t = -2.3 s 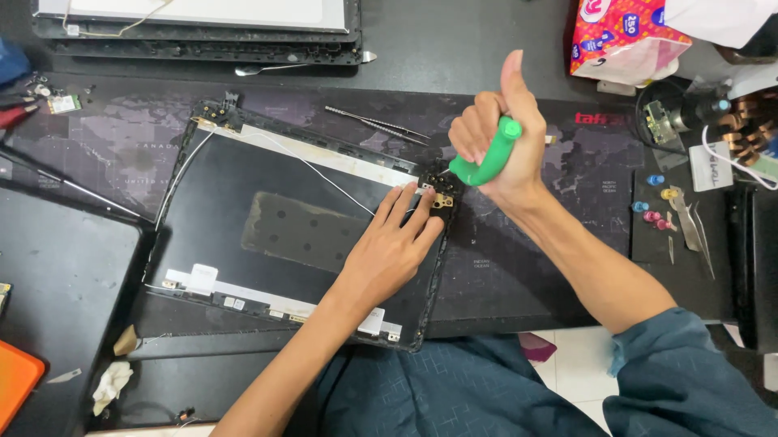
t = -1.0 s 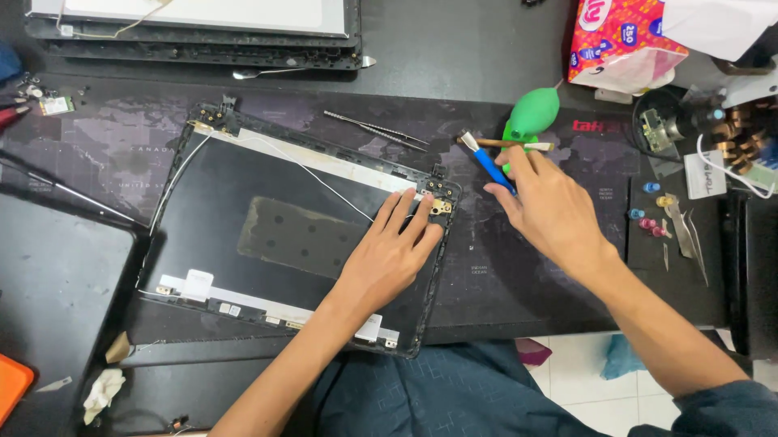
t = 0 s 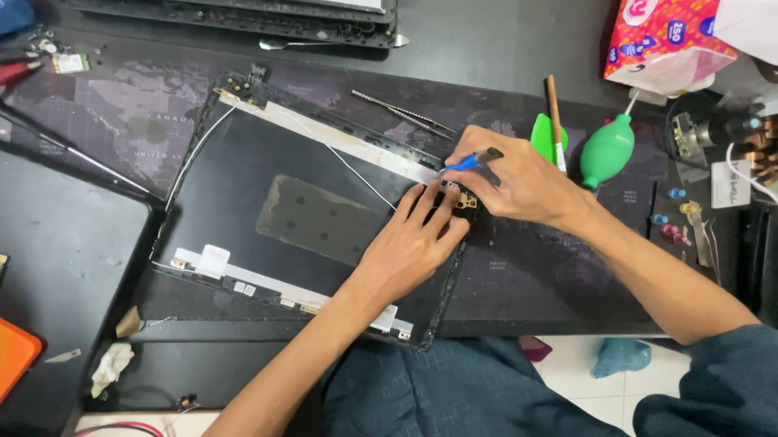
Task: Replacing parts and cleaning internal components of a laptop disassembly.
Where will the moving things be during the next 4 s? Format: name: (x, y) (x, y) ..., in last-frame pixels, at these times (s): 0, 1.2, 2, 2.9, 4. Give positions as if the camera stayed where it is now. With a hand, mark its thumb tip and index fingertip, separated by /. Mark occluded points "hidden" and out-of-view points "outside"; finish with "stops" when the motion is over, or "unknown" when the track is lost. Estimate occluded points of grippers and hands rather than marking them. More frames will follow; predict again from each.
blue-handled brush tool: (469, 163) (499, 150) (497, 170) (475, 193) (448, 179)
right hand: (454, 183)/(449, 169) (478, 174)/(486, 157) (474, 186)/(473, 174) (469, 207)/(464, 193) (445, 198)/(448, 184)

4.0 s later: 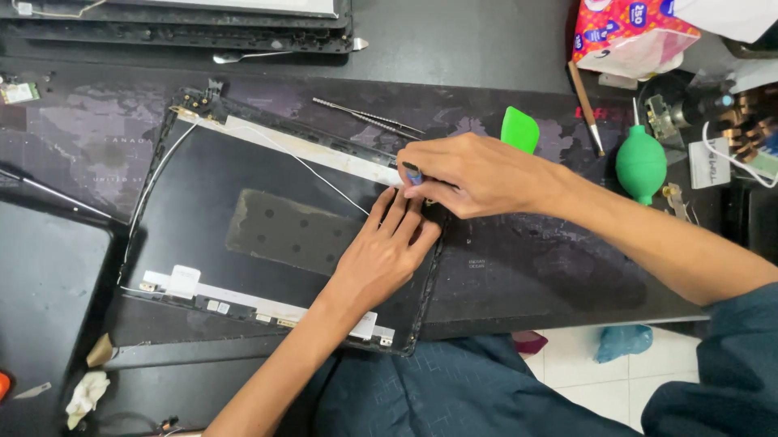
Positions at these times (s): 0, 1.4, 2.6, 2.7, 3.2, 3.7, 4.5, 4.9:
green rubber air blower: (641, 163) (583, 151) (470, 174) (467, 181) (474, 174) (473, 160) (234, 85) (256, 73)
blue-handled brush tool: (415, 176) (429, 132) (429, 132) (429, 132) (429, 132) (429, 132) (429, 132) (439, 143)
right hand: (414, 196)/(416, 181) (583, 150)/(587, 110) (572, 91)/(463, 170) (549, 95)/(469, 183) (540, 73)/(487, 166) (528, 53)/(495, 155) (273, 87)/(270, 34) (460, 171)/(458, 135)

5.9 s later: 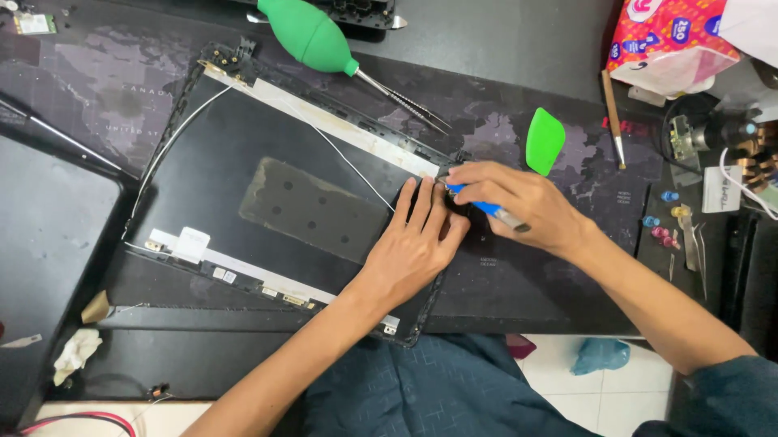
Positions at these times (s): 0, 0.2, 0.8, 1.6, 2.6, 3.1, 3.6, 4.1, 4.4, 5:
blue-handled brush tool: (485, 205) (495, 176) (418, 175) (430, 164) (458, 198) (531, 122) (502, 101) stops
metal tweezers: (406, 103) (406, 103) (406, 103) (406, 103) (406, 103) (406, 103) (410, 105) (546, 182) (507, 215) (503, 215)
left hand: (442, 238)/(449, 213) (441, 236)/(448, 212) (441, 235)/(449, 213) (440, 235)/(449, 213) (441, 235)/(446, 220) (440, 241)/(443, 227) stops
right hand: (482, 212)/(466, 195) (475, 188)/(475, 175) (440, 196)/(431, 173) (443, 192)/(432, 163) (472, 205)/(449, 193) (507, 153)/(518, 120) (412, 130)/(413, 87) (496, 187)/(518, 175) (467, 209)/(489, 202) (465, 208)/(488, 204)

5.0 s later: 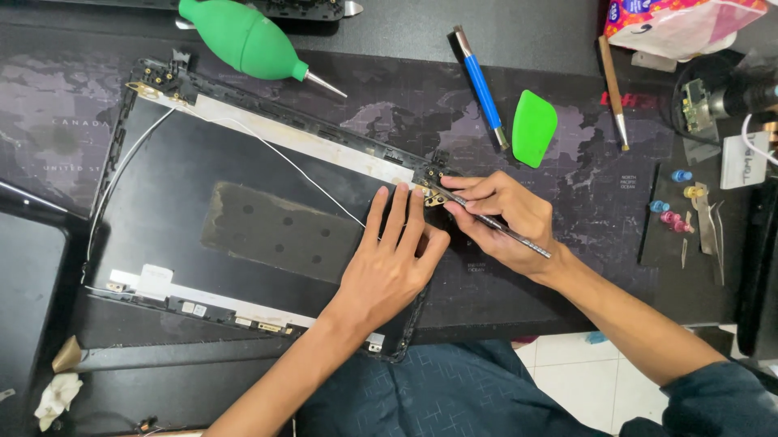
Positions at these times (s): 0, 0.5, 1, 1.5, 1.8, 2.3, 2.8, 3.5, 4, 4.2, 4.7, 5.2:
metal tweezers: (489, 220) (496, 212) (510, 201) (482, 235) (473, 243) (464, 246) (474, 243) (504, 175) (495, 194) (499, 186) (493, 194) (485, 228)
left hand: (425, 245)/(425, 229) (425, 247)/(426, 229) (425, 246)/(425, 232) (428, 249)/(428, 230) (430, 249)/(435, 226) (429, 252)/(439, 222) (431, 252)/(440, 225) (425, 247)/(423, 236) stops
right hand: (449, 211)/(473, 206) (454, 209)/(476, 202) (463, 198)/(486, 188) (447, 217)/(460, 209) (444, 226)/(450, 214) (441, 227)/(433, 213) (447, 220)/(447, 214) (467, 184)/(485, 169) (455, 195)/(468, 186) (455, 191)/(472, 182) (482, 205)/(516, 198) (495, 127)/(496, 91)

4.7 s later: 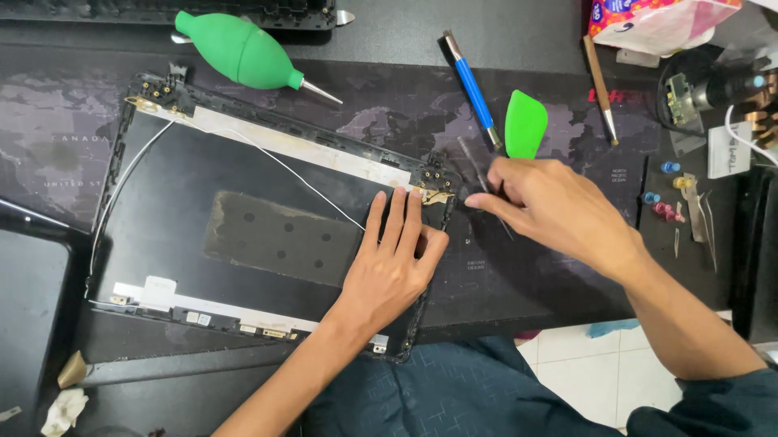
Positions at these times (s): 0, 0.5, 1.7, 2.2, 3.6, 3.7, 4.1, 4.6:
green rubber air blower: (241, 51) (241, 51) (241, 51) (241, 51) (468, 158) (469, 173) (469, 164) (477, 136)
blue-handled brush tool: (472, 92) (467, 91) (435, 173) (423, 149) (442, 80) stops
metal tweezers: (485, 186) (471, 230) stops
right hand: (475, 198)/(508, 190) (483, 121)/(482, 86) (436, 195)/(423, 173) (431, 185)/(428, 158) (574, 60)/(468, 140) (601, 88)/(471, 157) (578, 52)/(481, 154) (540, 20)/(482, 123)

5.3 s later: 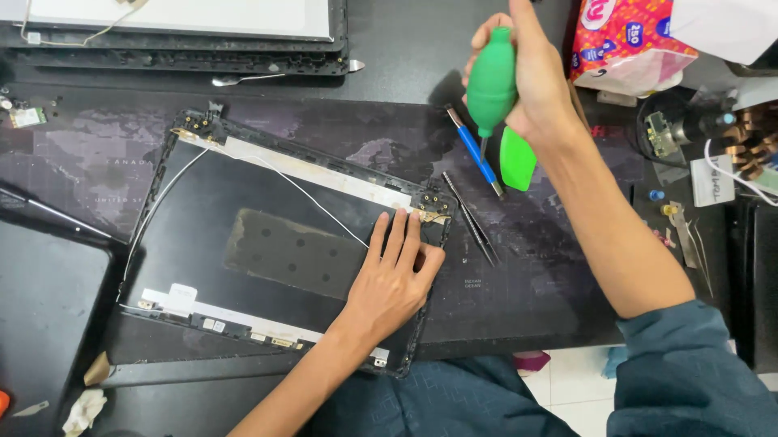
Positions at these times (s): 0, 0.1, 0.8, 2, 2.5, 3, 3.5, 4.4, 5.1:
green rubber air blower: (492, 83) (483, 86) (382, 136) stops
blue-handled brush tool: (475, 152) (475, 152) (476, 142) (413, 183) (410, 190) (393, 195) (376, 203) (404, 195) (451, 190)
right hand: outside/(486, 52) (506, 2)/(473, 51) (480, 177)/(482, 146) (412, 211)/(414, 194) (412, 217)/(417, 201) (402, 221)/(382, 192) (392, 221)/(372, 194) (411, 221)/(400, 195) (434, 217)/(435, 200)

